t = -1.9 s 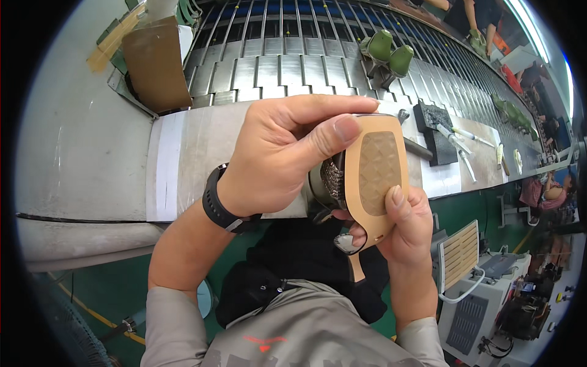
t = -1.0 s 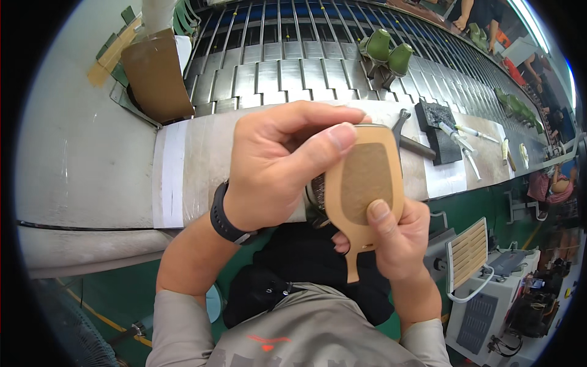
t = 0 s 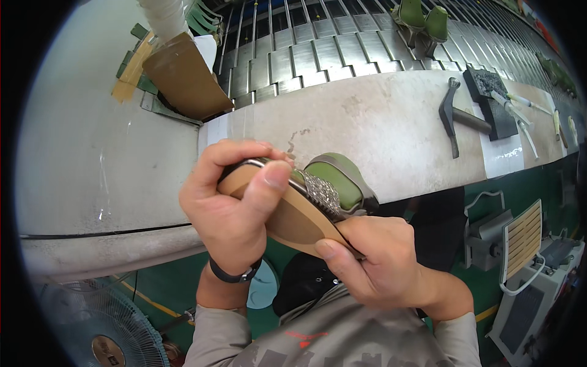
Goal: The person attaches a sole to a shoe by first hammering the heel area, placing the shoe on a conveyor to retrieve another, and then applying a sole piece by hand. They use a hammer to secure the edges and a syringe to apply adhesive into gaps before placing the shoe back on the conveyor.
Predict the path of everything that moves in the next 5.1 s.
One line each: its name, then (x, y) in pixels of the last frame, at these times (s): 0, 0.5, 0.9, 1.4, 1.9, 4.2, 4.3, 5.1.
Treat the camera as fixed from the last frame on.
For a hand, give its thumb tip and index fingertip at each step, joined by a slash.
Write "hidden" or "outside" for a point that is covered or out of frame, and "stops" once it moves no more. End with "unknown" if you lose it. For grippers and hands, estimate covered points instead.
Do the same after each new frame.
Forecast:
metallic high-heeled shoe with tan sole on a green last: (316, 200) (305, 184) (309, 179) (367, 181) (368, 183) (364, 159) (364, 160) (369, 164)
left hand: (272, 164)/(262, 144) (239, 130)/(239, 122) (234, 125)/(237, 119) (341, 102)/(341, 90) (286, 117)/(335, 120) (332, 75)/(373, 95) (336, 76)/(373, 96) (350, 75)/(373, 96)
right hand: (319, 243)/(335, 244) (315, 215)/(341, 222) (318, 204)/(344, 216) (358, 194)/(394, 100) (425, 216)/(422, 196) (354, 131)/(386, 151) (353, 133)/(385, 152) (368, 161)/(395, 164)

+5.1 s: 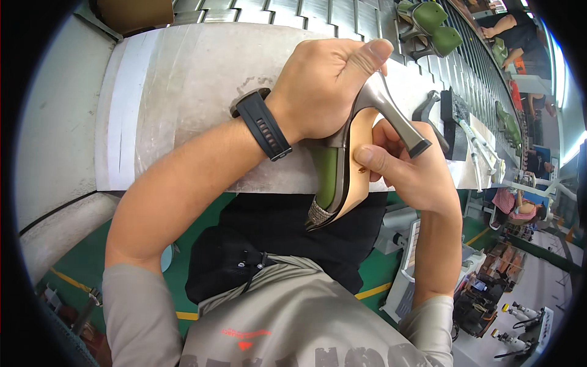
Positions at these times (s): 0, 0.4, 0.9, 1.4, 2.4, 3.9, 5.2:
metallic high-heeled shoe with tan sole on a green last: (349, 151) (347, 152) (350, 152) (348, 152) (332, 138) (338, 140) (350, 134)
left hand: (388, 45)/(374, 74) (389, 44)/(374, 69) (389, 44)/(377, 71) (394, 68)/(376, 68) (316, 187)/(324, 129) (315, 182)/(342, 135) (340, 155)/(358, 99)
right hand: (351, 149)/(374, 160) (350, 146)/(383, 160) (359, 114)/(368, 119) (351, 132)/(355, 101) (325, 174)/(350, 111) (337, 149)/(363, 107) (389, 132)/(415, 96)

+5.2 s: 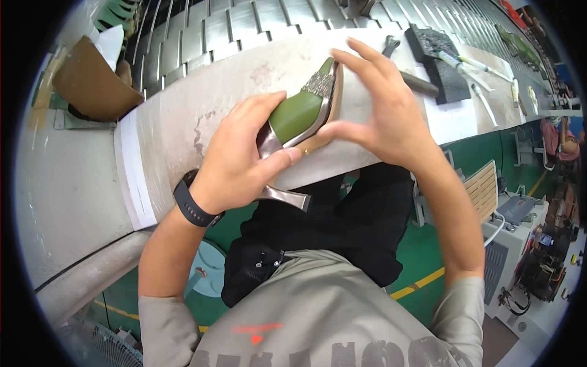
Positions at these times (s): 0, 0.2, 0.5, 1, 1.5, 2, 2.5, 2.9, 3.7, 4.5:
metallic high-heeled shoe with tan sole on a green last: (292, 127) (302, 121) (311, 118) (312, 119) (309, 119) (314, 123) (310, 125) (312, 126) (316, 134) (296, 135)
dark cobbler's hammer: (408, 80) (408, 80) (390, 88) (395, 114) (403, 100) (405, 121) (406, 90) (407, 66) (386, 182) (337, 211)
left hand: (291, 149)/(285, 92) (304, 144)/(296, 75) (320, 138)/(324, 58) (317, 151)/(324, 65) (321, 157)/(326, 69) (323, 158)/(332, 65) (324, 158)/(331, 64) (325, 156)/(331, 64) (331, 147)/(332, 63) (299, 133)/(298, 102)
right hand: (341, 105)/(346, 56) (384, 90)/(380, 60) (401, 88)/(383, 63) (388, 100)/(365, 88) (369, 98)/(356, 77) (379, 116)/(370, 87) (371, 89)/(364, 68) (371, 60)/(363, 52) (352, 155)/(347, 123) (311, 194)/(311, 160)

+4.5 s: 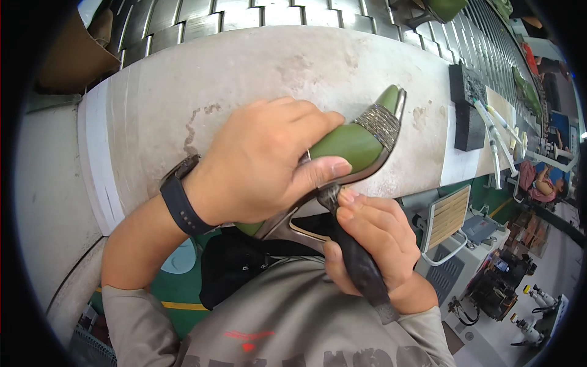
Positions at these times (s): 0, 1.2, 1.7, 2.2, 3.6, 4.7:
metallic high-heeled shoe with tan sole on a green last: (326, 163) (328, 154) (418, 176) (381, 229) (264, 160) (267, 159)
dark cobbler's hammer: (358, 257) (453, 143) (430, 136) (495, 321) (415, 224) (398, 268)
left hand: (332, 163)/(336, 121) (345, 176)/(333, 122) (418, 209)/(484, 85) (408, 235)/(491, 198) (315, 221)/(306, 209) (312, 213)/(307, 198)
right hand: (330, 232)/(345, 206) (428, 116)/(423, 103) (418, 112)/(413, 96) (459, 338)/(488, 292) (374, 234)/(371, 201) (377, 284)/(382, 248)

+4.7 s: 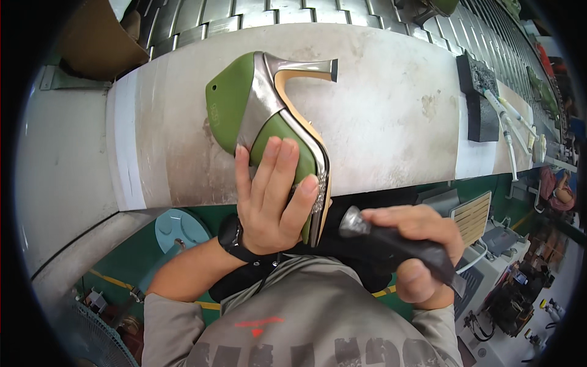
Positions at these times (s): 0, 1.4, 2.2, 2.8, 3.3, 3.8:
metallic high-heeled shoe with tan sole on a green last: (277, 138) (280, 132) (281, 133) (285, 137) (294, 138) (312, 155)
dark cobbler's hammer: (405, 250) (371, 79) (367, 56) (402, 113) (415, 201) (411, 121)
left hand: (321, 196)/(312, 170) (289, 190)/(267, 47) (286, 185)/(270, 47) (283, 180)/(278, 52) (298, 187)/(320, 114) (304, 91)/(313, 67)
right hand: (382, 267)/(388, 226) (390, 29)/(368, 52) (364, 8)/(352, 31) (412, 64)/(397, 82) (446, 181)/(429, 169) (440, 84)/(406, 88)

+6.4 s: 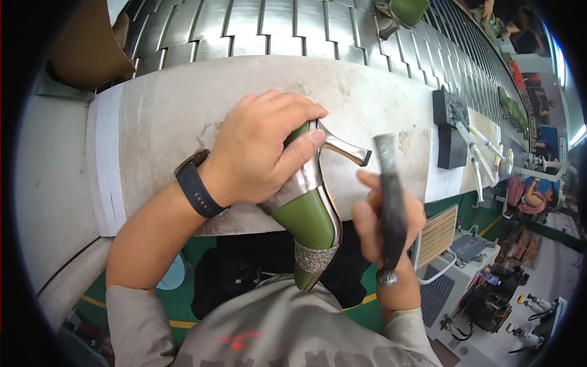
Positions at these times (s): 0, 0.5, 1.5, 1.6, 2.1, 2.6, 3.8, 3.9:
metallic high-heeled shoe with tan sole on a green last: (303, 195) (301, 196) (301, 191) (301, 191) (301, 191) (303, 193) (304, 219) (303, 220)
dark cobbler's hammer: (391, 216) (361, 229) (354, 228) (354, 228) (358, 228) (371, 232) (415, 139) (415, 139)
left hand: (309, 134)/(317, 110) (307, 137)/(317, 112) (300, 137)/(311, 110) (300, 137)/(311, 110) (298, 137)/(310, 109) (297, 134)/(311, 108) (324, 162)/(341, 142) (327, 164)/(341, 144)
right hand: (360, 205)/(369, 184) (321, 270)/(353, 231) (309, 267)/(350, 236) (309, 266)/(351, 237) (309, 261)/(354, 239) (320, 265)/(363, 240) (335, 200)/(335, 149) (333, 201)/(327, 151)

